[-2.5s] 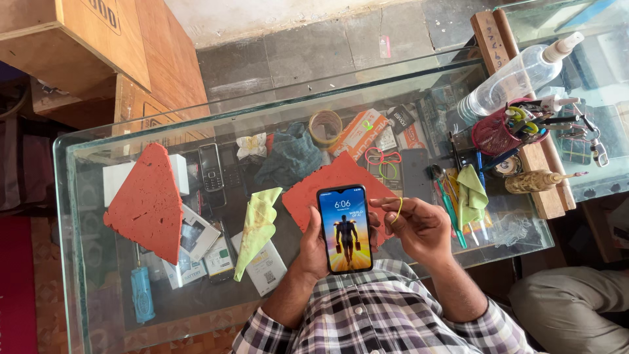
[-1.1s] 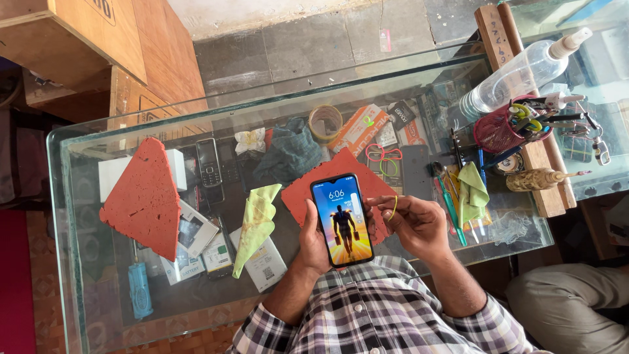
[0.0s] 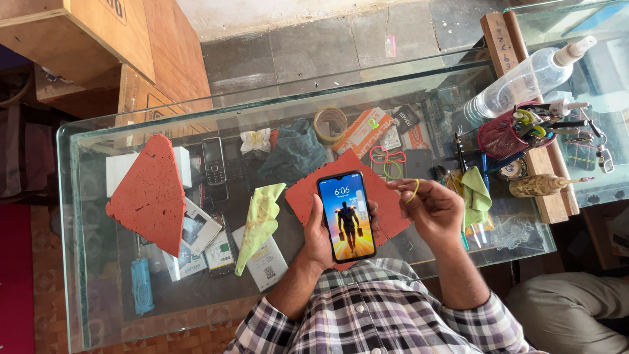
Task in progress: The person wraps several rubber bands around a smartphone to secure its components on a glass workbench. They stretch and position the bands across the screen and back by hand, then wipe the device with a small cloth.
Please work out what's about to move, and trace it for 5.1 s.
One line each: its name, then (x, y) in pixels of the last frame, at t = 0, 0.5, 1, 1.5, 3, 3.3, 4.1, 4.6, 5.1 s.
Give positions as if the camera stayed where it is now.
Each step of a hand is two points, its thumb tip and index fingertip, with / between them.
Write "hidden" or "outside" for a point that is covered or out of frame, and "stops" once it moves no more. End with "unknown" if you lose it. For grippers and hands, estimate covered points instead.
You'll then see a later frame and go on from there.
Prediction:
black smartphone: (346, 216) (356, 228) (378, 230) (346, 224) (353, 229) (353, 227) (325, 207) (331, 216) (334, 234)
green rubber band: (414, 191) (416, 199) (372, 225) (399, 189) (356, 198) (357, 195) (307, 178) (321, 189) (329, 206)
green rubber band: (393, 170) (393, 170) (393, 170) (393, 170) (393, 170) (393, 170) (393, 170) (395, 184) (381, 220)
left hand: (310, 193)/(368, 199) (332, 204)/(369, 205) (372, 226)/(393, 233) (304, 188)/(361, 191) (343, 199)/(369, 206) (328, 189)/(366, 193) (291, 181)/(333, 175) (328, 202)/(352, 191) (309, 226)/(357, 223)
right hand: (406, 194)/(401, 191) (404, 226)/(405, 186) (372, 256)/(373, 216) (517, 175)/(497, 196) (382, 202)/(385, 195) (385, 198)/(389, 193) (403, 179)/(405, 174) (402, 182)/(402, 183) (403, 202)/(393, 213)

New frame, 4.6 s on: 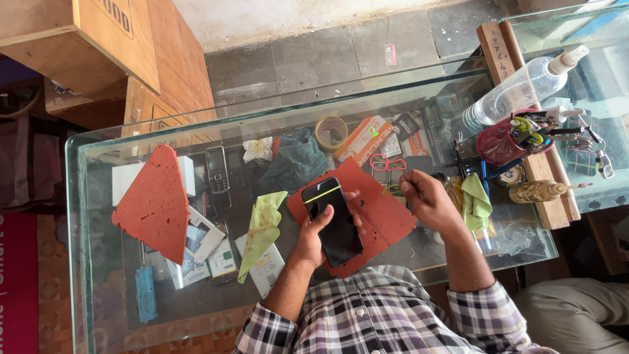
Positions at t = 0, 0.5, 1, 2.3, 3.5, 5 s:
black smartphone: (332, 221) (335, 239) (311, 237) (364, 237) (375, 245) (357, 238)
green rubber band: (322, 195) (330, 211) (304, 213) (320, 242) hidden (369, 275)
green rubber band: (395, 189) (381, 224) (422, 209) (408, 222) (396, 227) (405, 200)
left hand: (329, 207)/(353, 196) (310, 231)/(357, 228) (303, 235)/(328, 216) (351, 261)/(341, 227) (368, 260)/(370, 241) (326, 223)/(369, 210)
right hand: (402, 187)/(402, 189) (404, 207)/(393, 218) (546, 202)/(535, 177) (394, 239)/(395, 225) (401, 246)/(384, 235) (464, 206)/(471, 168)

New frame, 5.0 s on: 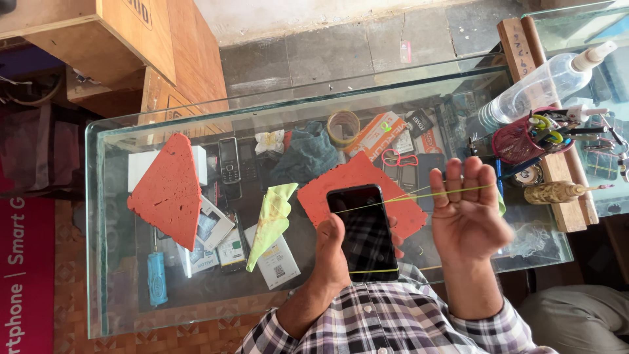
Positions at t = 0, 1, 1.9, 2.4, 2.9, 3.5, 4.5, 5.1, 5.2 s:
black smartphone: (363, 234) (363, 244) (361, 239) (358, 237) (357, 238) (350, 235) (343, 221) (357, 221) (357, 222)
green rubber band: (374, 271) (343, 273) (354, 276) (351, 271) (349, 274) (345, 270) (350, 251) (362, 253) (362, 253)
green rubber band: (413, 198) (373, 226) (366, 210) (365, 210) (362, 210) (356, 206) (336, 195) (353, 196) (354, 197)
pink rubber band: (406, 160) (406, 160) (406, 160) (406, 160) (406, 160) (406, 160) (407, 165) (390, 195) (388, 198)
left hand: (332, 218)/(376, 207) (372, 224)/(380, 241) (337, 203)/(385, 212) (327, 196)/(381, 210) (323, 198)/(381, 214) (326, 198)/(373, 211) (331, 204)/(361, 198) (347, 213)/(380, 205) (352, 214)/(381, 205)
right hand: (473, 207)/(481, 168) (382, 232)/(380, 213) (395, 208)/(403, 205) (395, 209)/(402, 206) (389, 213)/(394, 204) (386, 215)/(386, 209) (413, 177)/(413, 168) (395, 200)/(393, 199) (393, 203)/(393, 203)

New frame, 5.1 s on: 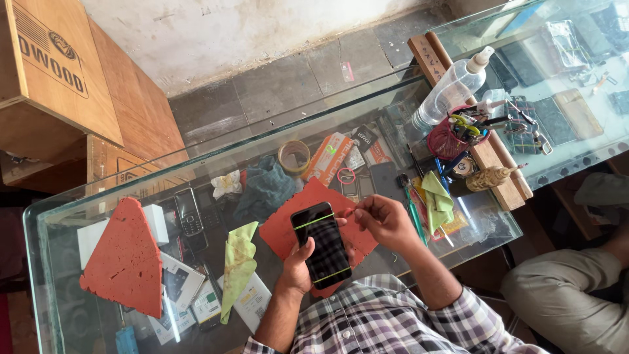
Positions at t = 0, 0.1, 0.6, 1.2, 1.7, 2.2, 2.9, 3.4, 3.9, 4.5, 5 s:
black smartphone: (321, 245) (321, 245) (252, 262) (308, 262) (347, 263) (343, 257) (339, 257) (301, 235) (302, 237) (330, 244) (338, 281)
green rubber band: (332, 275) (332, 276) (268, 290) (313, 299) hidden hidden hidden (312, 271) (318, 274) (339, 281) (320, 312)
green rubber band: (313, 221) (314, 222) (240, 240) (304, 231) hidden hidden hidden (297, 208) (289, 204) (327, 218) (360, 259)
pink rubber band: (350, 211) (349, 215) (364, 220) (379, 223) (337, 245) (352, 247) (334, 255) (331, 230) (350, 216) (367, 222) hidden
left hand: (310, 240)/(342, 224) (314, 239)/(343, 223) (232, 265)/(271, 241) (259, 227)/(331, 225) (325, 252)/(348, 278) (343, 260)/(340, 252) (361, 262)/(340, 267) (273, 233)/(316, 229) (275, 231)/(316, 226) (323, 238)/(340, 250) (350, 271)/(342, 284)
right hand: (358, 214)/(357, 213) (357, 218)/(357, 217) (520, 193)/(485, 205) (367, 249)/(363, 214) (347, 290)/(338, 251) (358, 260)/(350, 251) (349, 273)/(341, 251) (386, 213)/(406, 230) (483, 183)/(454, 185) (360, 272)/(354, 185) (350, 284)/(338, 259)

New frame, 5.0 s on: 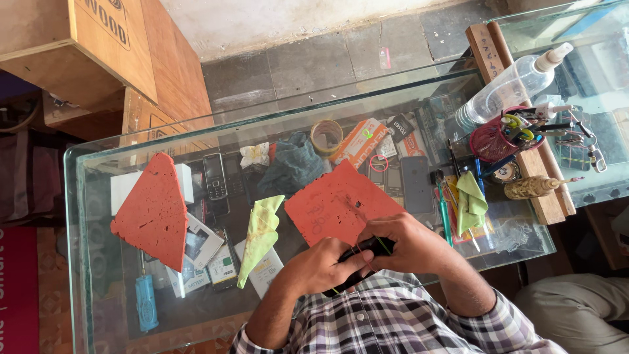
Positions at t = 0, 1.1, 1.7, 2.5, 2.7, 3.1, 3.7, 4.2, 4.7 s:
black smartphone: (358, 264) (349, 230) (347, 229) (341, 224) (340, 223) (309, 215) (322, 222) (274, 228) (336, 228)
green rubber band: (336, 290) (342, 269) (340, 268) (335, 261) (334, 260) (314, 249) (333, 254) (289, 258) (353, 259)
green rubber band: (383, 245) (355, 195) (354, 195) (348, 190) (347, 190) (305, 185) (314, 199) (263, 206) (324, 203)
pink rubber band: hidden (351, 220) (349, 218) (344, 214) (343, 215) (309, 208) (324, 219) (274, 226) (336, 225)
pink rubber band: (378, 163) (378, 163) (378, 163) (378, 163) (378, 163) (378, 163) (363, 206) (391, 218) (421, 220)
left hand: (372, 255)/(361, 268) (314, 209)/(365, 222) (317, 207)/(368, 222) (316, 204)/(357, 217) (316, 207)/(356, 219) (282, 205)/(326, 204) (299, 228)/(344, 209) (245, 239)/(299, 223) (334, 241)/(362, 221)
right hand: (369, 268)/(360, 243) (381, 219)/(386, 215) (378, 231)/(380, 223) (370, 229)/(372, 220) (367, 228)/(368, 222) (391, 172)/(392, 165) (375, 199)/(373, 204) (540, 216)/(505, 221) (417, 230)/(406, 207)

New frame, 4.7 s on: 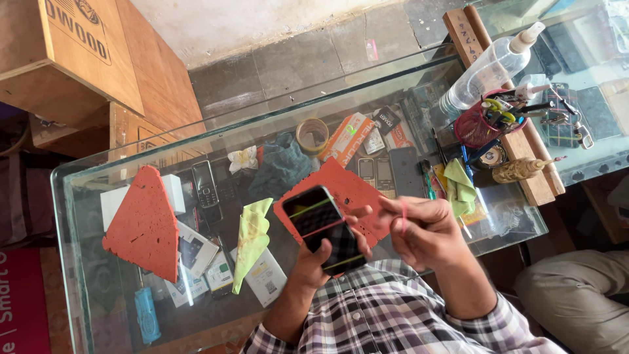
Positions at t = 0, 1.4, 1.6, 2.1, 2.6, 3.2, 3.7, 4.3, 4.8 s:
black smartphone: (324, 231) (362, 248) (366, 252) (366, 240) (314, 225) (321, 223) (325, 224) (340, 236) (364, 254)
green rubber band: (343, 262) hidden hidden hidden (310, 189) (313, 186) (312, 191) (333, 208) hidden
green rubber band: (311, 207) hidden hidden hidden (321, 264) (329, 262) (340, 262) (352, 271) hidden
pink rubber band: (323, 228) hidden hidden hidden (317, 239) (324, 235) (332, 238) (351, 251) hidden
pink rubber band: (403, 218) (379, 230) (374, 235) (363, 216) (373, 209) (391, 208) (396, 199) (409, 190) (361, 248)
left hand: (322, 245)/(350, 222) (345, 265)/(351, 232) (351, 262)/(357, 237) (376, 243)/(364, 247) (282, 204)/(332, 206) (291, 208)/(336, 202) (295, 209)/(341, 210) (326, 225)/(354, 226) (373, 259)/(368, 268)
right hand: (405, 227)/(393, 205) (378, 263)/(370, 243) (372, 261)/(367, 243) (368, 283)/(359, 225) (466, 195)/(459, 202) (566, 194)/(513, 233) (510, 199)/(498, 153) (402, 214)/(393, 156) (370, 300)/(351, 238)

